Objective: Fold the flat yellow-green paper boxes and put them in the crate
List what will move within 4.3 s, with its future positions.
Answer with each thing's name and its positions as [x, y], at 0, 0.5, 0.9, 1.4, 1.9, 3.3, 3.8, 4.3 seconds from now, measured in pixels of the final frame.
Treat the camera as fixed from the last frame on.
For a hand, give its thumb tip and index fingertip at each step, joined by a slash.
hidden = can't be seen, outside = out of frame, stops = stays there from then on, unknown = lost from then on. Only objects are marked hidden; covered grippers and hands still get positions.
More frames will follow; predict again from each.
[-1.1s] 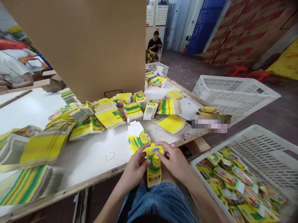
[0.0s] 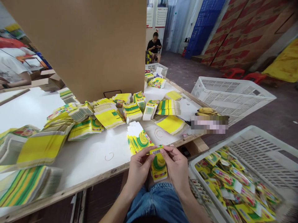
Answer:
yellow-green paper box: hidden hidden [142, 143] [150, 141] [145, 151] [153, 161] [152, 163] [178, 161]
left hand: [155, 155]/[156, 148] [157, 155]/[158, 147] [145, 151]/[146, 144] [141, 148]/[138, 141] [142, 148]/[146, 142] [152, 159]/[149, 145] [151, 157]/[149, 143] [155, 155]/[153, 142]
right hand: [161, 149]/[161, 148] [161, 151]/[160, 146] [197, 147]/[196, 143] [158, 141]/[157, 140] [151, 151]/[149, 149] [159, 144]/[157, 140] [153, 152]/[150, 144] [181, 149]/[178, 146]

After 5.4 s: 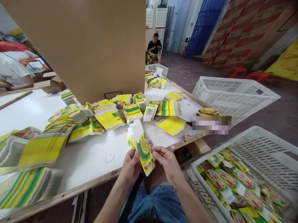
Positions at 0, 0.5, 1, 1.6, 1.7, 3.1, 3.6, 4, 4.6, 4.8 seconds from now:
yellow-green paper box: [144, 152] [147, 150] [153, 166] [154, 163] [154, 164] hidden hidden hidden hidden hidden
yellow-green paper box: hidden hidden hidden hidden hidden [152, 145] [148, 154] [148, 152] [154, 166] [153, 166]
left hand: [140, 152]/[146, 148] [145, 150]/[135, 140] [151, 164]/[146, 147] [153, 161]/[152, 146] [153, 162]/[151, 145] [138, 149]/[135, 140] [145, 153]/[149, 145] [146, 150]/[139, 141] [151, 162]/[144, 143] [151, 161]/[148, 146]
right hand: [152, 151]/[151, 150] [151, 153]/[152, 153] [156, 150]/[155, 154] [155, 155]/[153, 146] [155, 154]/[153, 147] [159, 145]/[159, 142] [153, 156]/[152, 152] [151, 157]/[153, 160] [157, 151]/[155, 155] [164, 146]/[163, 142]

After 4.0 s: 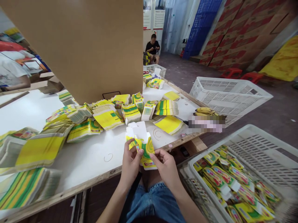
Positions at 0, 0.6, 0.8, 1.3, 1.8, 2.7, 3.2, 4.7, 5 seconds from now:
yellow-green paper box: [146, 151] [151, 163] [151, 163] [151, 163] [199, 150] hidden hidden hidden hidden
yellow-green paper box: hidden hidden hidden hidden [140, 141] [151, 145] [146, 153] [155, 166] [158, 168]
left hand: [144, 148]/[137, 140] [148, 160]/[141, 141] [149, 158]/[146, 145] [150, 157]/[147, 143] [151, 153]/[148, 142] [140, 148]/[136, 141] [143, 149]/[143, 144] [155, 164]/[154, 148] [157, 163]/[155, 149]
right hand: [149, 155]/[150, 158] [154, 149]/[153, 153] [161, 144]/[160, 140] [153, 155]/[151, 145] [194, 147]/[197, 141] [159, 142]/[160, 139] [149, 154]/[148, 151] [157, 157]/[155, 147] [160, 151]/[155, 147]

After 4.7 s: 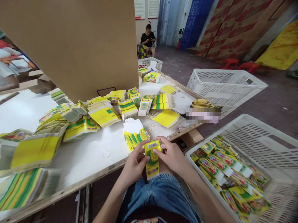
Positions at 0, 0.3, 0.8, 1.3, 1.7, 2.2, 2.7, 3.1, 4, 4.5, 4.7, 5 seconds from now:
yellow-green paper box: hidden hidden [143, 139] [149, 144] [148, 151] [148, 157] [149, 153] [151, 152] [154, 160] [152, 159] [150, 158] [154, 159]
left hand: [152, 157]/[151, 142] [154, 157]/[152, 143] [141, 148]/[142, 140] [143, 145]/[141, 137] [144, 147]/[147, 139] [144, 147]/[151, 142] [148, 147]/[150, 144] [148, 150]/[141, 136] [153, 155]/[152, 142] [151, 154]/[151, 141] [149, 153]/[148, 141] [153, 155]/[150, 142]
right hand: [155, 151]/[152, 141] [156, 145]/[152, 141] [175, 142]/[174, 138] [158, 140]/[156, 138] [152, 146]/[151, 146] [154, 148]/[150, 138] [155, 145]/[155, 140] [157, 146]/[156, 135] [157, 151]/[155, 142] [155, 153]/[155, 144] [155, 151]/[153, 142] [157, 146]/[155, 143]

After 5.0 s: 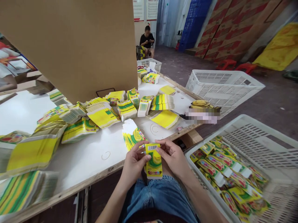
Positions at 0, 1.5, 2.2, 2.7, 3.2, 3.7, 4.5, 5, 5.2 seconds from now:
yellow-green paper box: hidden [142, 148] [149, 161] [151, 162] [151, 161] [151, 162] [151, 158] [150, 154] [151, 158]
left hand: [153, 156]/[150, 143] [140, 146]/[143, 142] [146, 156]/[142, 147] [147, 156]/[146, 144] [150, 156]/[149, 144] [148, 154]/[146, 141] [150, 153]/[147, 142] [146, 151]/[148, 144] [146, 154]/[147, 143]
right hand: [157, 148]/[155, 144] [145, 151]/[145, 150] [151, 148]/[149, 145] [161, 140]/[158, 137] [153, 153]/[148, 142] [151, 151]/[148, 143] [152, 145]/[151, 141] [153, 144]/[155, 142] [154, 145]/[155, 140]

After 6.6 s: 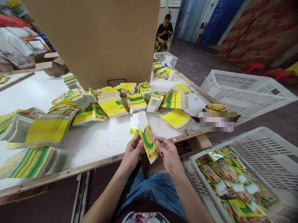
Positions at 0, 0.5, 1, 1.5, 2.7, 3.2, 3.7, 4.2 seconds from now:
yellow-green paper box: [149, 142] [149, 144] [152, 149] [155, 160] hidden hidden hidden hidden
yellow-green paper box: hidden hidden hidden hidden [145, 134] [150, 143] [148, 149] [149, 146]
left hand: [144, 140]/[146, 131] [146, 143]/[149, 138] [150, 150]/[146, 134] [153, 155]/[149, 139] [149, 146]/[149, 136] [143, 141]/[144, 133] [144, 150]/[149, 141] [147, 146]/[139, 133]
right hand: [155, 140]/[154, 138] [153, 145]/[152, 144] [157, 146]/[157, 135] [166, 140]/[165, 138] [179, 141]/[179, 136] [158, 140]/[158, 138] [155, 145]/[153, 143] [154, 147]/[155, 145]

